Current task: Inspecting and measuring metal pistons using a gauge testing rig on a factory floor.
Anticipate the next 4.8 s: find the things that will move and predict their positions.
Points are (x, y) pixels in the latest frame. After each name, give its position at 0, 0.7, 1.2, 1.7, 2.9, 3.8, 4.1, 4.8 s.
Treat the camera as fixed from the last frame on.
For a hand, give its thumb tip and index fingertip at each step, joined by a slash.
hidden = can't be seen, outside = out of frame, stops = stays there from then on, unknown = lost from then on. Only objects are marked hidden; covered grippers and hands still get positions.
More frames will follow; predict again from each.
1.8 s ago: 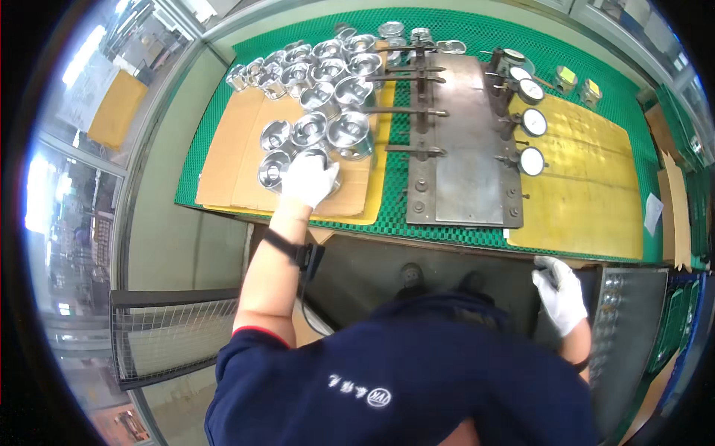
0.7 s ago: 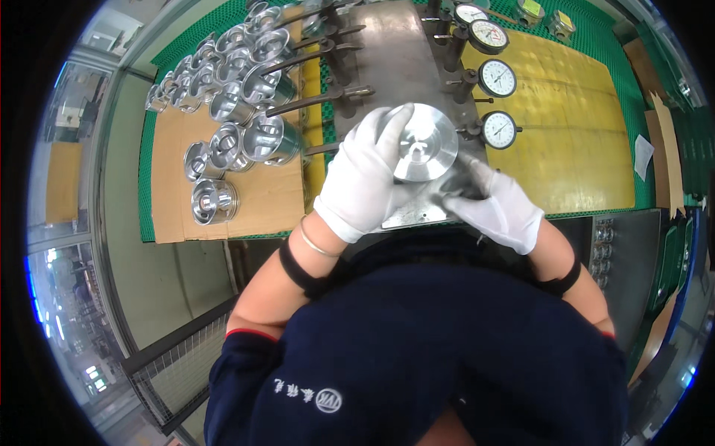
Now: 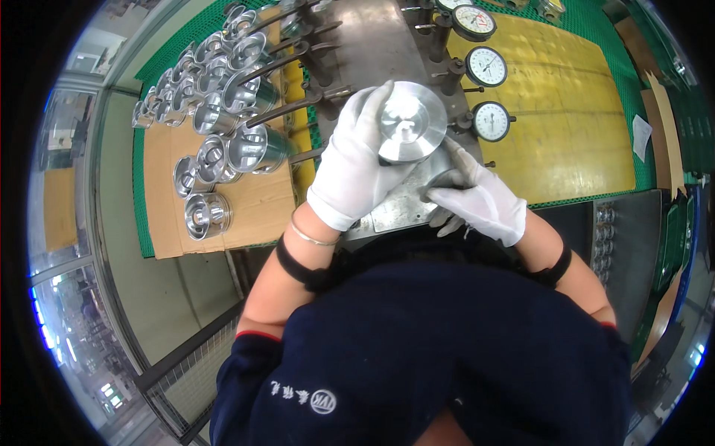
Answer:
silver metal piston: (408, 122) (539, 146) (470, 41) (494, 28) stops
silver metal piston: (207, 215) (207, 215) (206, 219) (241, 215) (407, 123) (558, 64) (526, 52) (515, 35)
silver metal piston: (259, 148) (259, 148) (259, 148) (259, 148) (259, 148) (259, 148) (264, 150) (379, 171)
left hand: (417, 161)/(392, 83) (326, 154)/(306, 101) (214, 207)/(194, 205) (212, 204)/(224, 199) (413, 163)/(392, 82) (257, 160)/(238, 150) (271, 163)/(253, 155) (342, 192)/(358, 178)
right hand: (431, 193)/(443, 140) (551, 143)/(529, 90) (478, 40)/(475, 43) (537, 76)/(521, 59) (435, 195)/(441, 141) (574, 76)/(566, 63) (529, 49)/(526, 52) (402, 233)/(393, 98)

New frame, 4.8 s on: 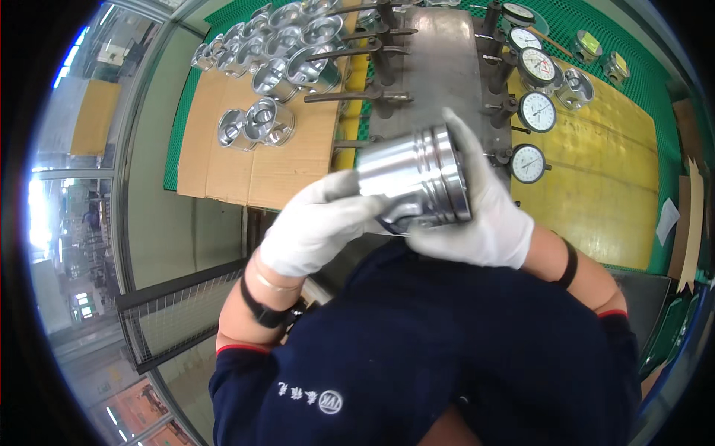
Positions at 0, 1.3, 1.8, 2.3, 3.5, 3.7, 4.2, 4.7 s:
silver metal piston: (413, 178) (453, 141) (613, 154) (600, 107) stops
silver metal piston: (268, 122) (268, 122) (268, 122) (271, 155) (453, 150) (454, 144) (454, 140) (579, 172)
left hand: (376, 186)/(393, 179) (444, 176)/(449, 100) (289, 98)/(275, 73) (273, 147)/(258, 137) (446, 188)/(446, 111) (451, 184)/(449, 104) (451, 180)/(447, 102) (332, 106)/(325, 73)
right hand: (416, 239)/(445, 118) (457, 218)/(480, 169) (611, 166)/(601, 149) (605, 114)/(603, 113) (459, 224)/(476, 175) (458, 214)/(479, 169) (456, 214)/(477, 167) (580, 189)/(572, 168)

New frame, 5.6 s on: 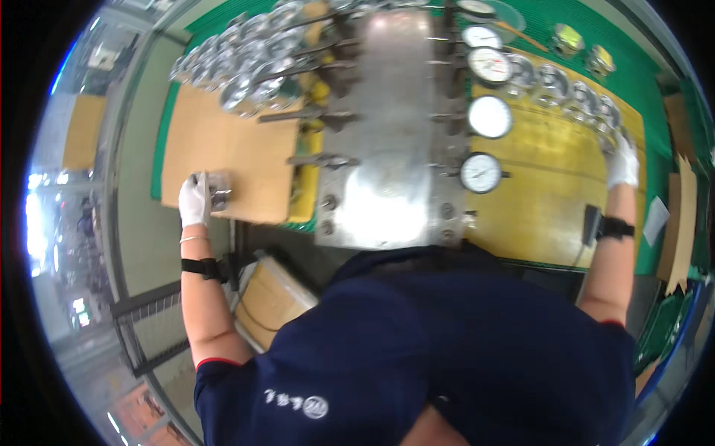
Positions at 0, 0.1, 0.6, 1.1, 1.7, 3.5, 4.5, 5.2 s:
silver metal piston: (212, 191) (216, 193) (371, 204) (403, 162) (400, 154) (606, 148) stops
silver metal piston: hidden hidden hidden hidden hidden (236, 61) (222, 175) (261, 188)
silver metal piston: hidden hidden hidden hidden hidden (209, 66) (196, 172) (227, 177)
silver metal piston: hidden hidden hidden hidden hidden (241, 36) (218, 137) (264, 141)
silver metal piston: hidden hidden hidden hidden hidden (219, 44) (194, 137) (229, 133)
left hand: (204, 179)/(202, 179) (200, 176)/(211, 176) (339, 230)/(335, 182) (395, 199)/(389, 131) (393, 190)/(387, 119) (236, 61)/(224, 45) (224, 167)/(215, 151) (201, 104)/(193, 86)
right hand: (612, 126)/(613, 121) (611, 125)/(609, 111) (372, 234)/(361, 149) (410, 235)/(437, 179) (405, 228)/(434, 177) (580, 307)/(585, 304) (546, 292)/(545, 289) (555, 289)/(559, 282)

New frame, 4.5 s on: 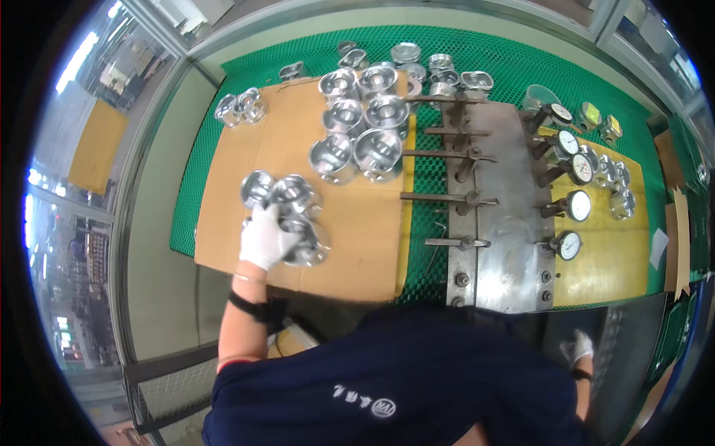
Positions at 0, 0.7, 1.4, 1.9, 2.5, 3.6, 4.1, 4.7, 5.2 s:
silver metal piston: (229, 109) (229, 109) (235, 108) (227, 128) (266, 278) (540, 256) (537, 243) (582, 287) (607, 200)
silver metal piston: (251, 105) (251, 105) (255, 120) (244, 140) (277, 213) stops
silver metal piston: (302, 240) (375, 262) (375, 262) (375, 262) (375, 262) (375, 262) (375, 262) (375, 262) (355, 255)
silver metal piston: (260, 231) (327, 245) stops
silver metal piston: (294, 195) (377, 212) stops
silver metal piston: (258, 190) (330, 195) stops
left hand: (299, 230)/(285, 211) (278, 152)/(263, 128) (247, 108)/(244, 117) (241, 126)/(229, 122) (253, 276)/(253, 248) (512, 272)/(523, 216) (511, 263)/(524, 206) (511, 301)/(523, 253) (380, 266)/(360, 263)
right hand: (578, 331)/(576, 329) (588, 326)/(589, 320) (563, 398)/(572, 393) (573, 348)/(577, 346) (611, 235)/(609, 220) (522, 301)/(527, 257) (517, 293)/(525, 250) (573, 286)/(566, 265) (598, 207)/(598, 201)

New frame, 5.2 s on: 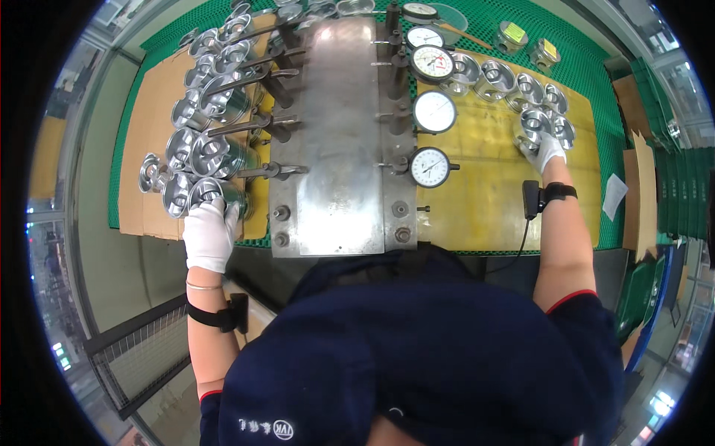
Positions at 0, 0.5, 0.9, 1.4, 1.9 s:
silver metal piston: (534, 128) (512, 126) stops
silver metal piston: (214, 201) (267, 206) (330, 190) (353, 160) (348, 158)
left hand: (234, 208)/(218, 208) (228, 222)/(245, 204) (307, 226)/(301, 164) (346, 196)/(338, 120) (341, 192)/(333, 118)
right hand: (525, 137)/(526, 130) (389, 208)/(387, 136) (332, 221)/(319, 147) (362, 229)/(383, 180) (358, 228)/(383, 175)

